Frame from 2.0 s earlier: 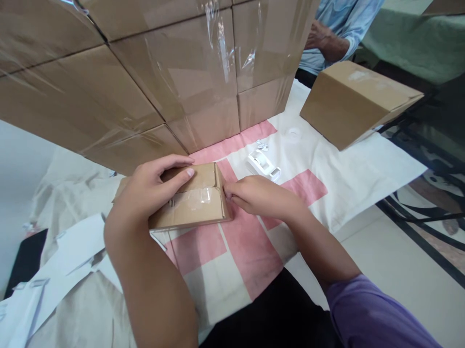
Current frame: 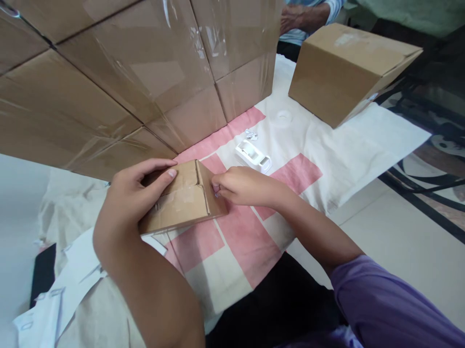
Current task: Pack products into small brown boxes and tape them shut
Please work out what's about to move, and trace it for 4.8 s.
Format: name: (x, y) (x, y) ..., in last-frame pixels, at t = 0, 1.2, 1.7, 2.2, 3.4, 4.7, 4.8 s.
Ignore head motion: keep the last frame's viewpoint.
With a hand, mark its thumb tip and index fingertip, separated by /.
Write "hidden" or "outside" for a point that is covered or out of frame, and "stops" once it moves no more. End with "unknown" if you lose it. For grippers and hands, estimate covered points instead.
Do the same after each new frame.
small brown taped box: (182, 198) (170, 209) (168, 210) stops

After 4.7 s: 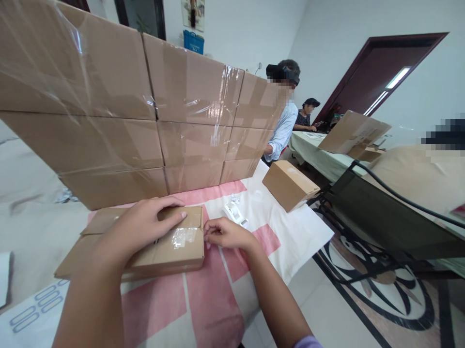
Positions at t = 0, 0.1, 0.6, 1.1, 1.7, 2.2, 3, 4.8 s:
small brown taped box: (151, 246) (150, 247) (152, 246) (149, 247) (143, 247) (137, 247) hidden hidden
left hand: (185, 212)/(184, 208) (185, 211)/(184, 208) (184, 212)/(183, 208) (185, 211)/(183, 208) (184, 211)/(184, 208) (185, 210)/(185, 208) (168, 215)/(171, 209) (181, 192)/(181, 196)
right hand: (206, 240)/(205, 241) (206, 239)/(205, 240) (204, 240)/(208, 240) (206, 239)/(205, 241) (206, 240)/(208, 240) (205, 239)/(205, 241) (200, 313)/(220, 224) unknown

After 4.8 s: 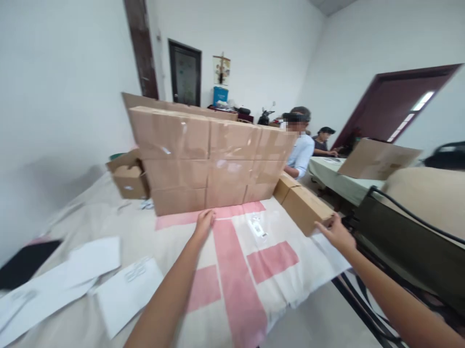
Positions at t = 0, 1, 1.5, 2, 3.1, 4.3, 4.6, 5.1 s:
small brown box with tabbed flaps: (130, 177) (139, 167) (124, 168) (134, 194) (238, 252) (214, 260) stops
green tub with lid: (116, 157) (116, 157) (99, 178) (52, 239) (150, 235) (235, 221) (224, 237) (232, 232)
left hand: (215, 208)/(214, 210) (113, 154)/(100, 152) unknown

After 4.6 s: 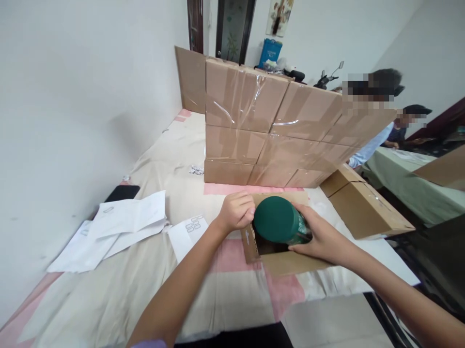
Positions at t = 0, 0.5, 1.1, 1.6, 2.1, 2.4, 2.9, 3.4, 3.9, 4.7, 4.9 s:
small brown box with tabbed flaps: (278, 246) (278, 245) (278, 231) (278, 245) (279, 248) (277, 243) (279, 241) (283, 243) (289, 239) stops
green tub with lid: (281, 222) (291, 219) (367, 185) (293, 212) (298, 213) (311, 211) (299, 221) (288, 225) (285, 228) (282, 231) (280, 232)
left hand: (253, 207)/(250, 216) (255, 207)/(251, 215) (253, 201)/(250, 210) (257, 202)/(257, 209) (261, 206)/(259, 211) (262, 208)/(259, 211) (259, 205)/(255, 213) stops
right hand: (291, 245)/(285, 204) (299, 239)/(296, 201) (333, 211)/(355, 187) (288, 221)/(292, 207) (292, 226)/(299, 204) (297, 233)/(317, 200) (305, 242)/(305, 205) (305, 243)/(293, 206) (307, 249)/(290, 207) (302, 250)/(285, 212) (297, 251)/(282, 216)

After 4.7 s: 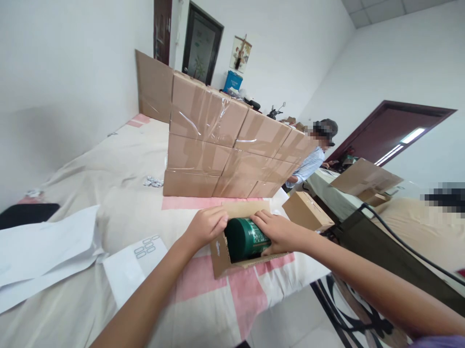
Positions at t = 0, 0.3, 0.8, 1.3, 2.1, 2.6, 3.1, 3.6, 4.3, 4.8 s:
small brown box with tabbed flaps: (251, 244) (250, 243) (250, 243) (249, 243) (250, 242) (250, 241) (250, 243) (253, 243) (261, 242) (255, 241)
green tub with lid: (246, 239) (245, 240) (244, 242) (243, 244) (242, 244) (242, 245) (242, 245) (241, 246) (259, 238) hidden
left hand: (226, 215)/(221, 227) (227, 215)/(222, 227) (226, 215)/(221, 227) (226, 216)/(221, 227) (227, 216)/(222, 227) (226, 215)/(222, 226) (227, 216)/(222, 227) (226, 215)/(222, 226) (239, 225)/(236, 210) (226, 234)/(243, 230)
right hand: (263, 254)/(248, 220) (260, 256)/(245, 224) (258, 255)/(242, 227) (256, 255)/(241, 227) (254, 255)/(239, 226) (253, 256)/(236, 225) (254, 253)/(231, 227) (253, 253)/(232, 231) (288, 238)/(279, 226) (270, 246)/(279, 225)

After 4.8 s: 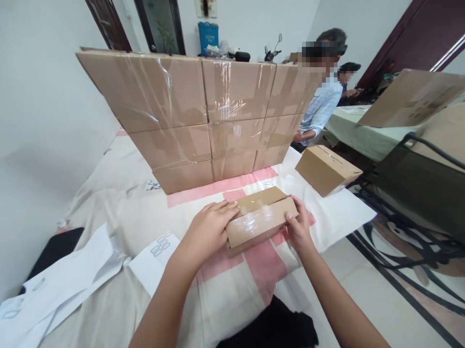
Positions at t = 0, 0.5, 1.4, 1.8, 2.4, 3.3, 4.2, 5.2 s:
small brown box with tabbed flaps: (258, 219) (256, 222) (243, 216) (244, 215) (243, 213) (224, 205) stops
white tape dispenser: hidden hidden hidden hidden (280, 191) (279, 197) (274, 196) (266, 196)
left hand: (223, 221)/(242, 212) (214, 233)/(245, 223) (236, 234)/(245, 217) (237, 232)/(248, 220) (235, 232)/(246, 218) (274, 192)/(271, 187) (280, 208)/(268, 184) (273, 203)/(258, 183)
right hand: (279, 220)/(287, 194) (276, 220)/(275, 194) (277, 210)/(274, 202) (280, 211)/(276, 202) (276, 213)/(269, 199) (283, 182)/(282, 195) (276, 186)/(277, 198) (274, 197)/(281, 205)

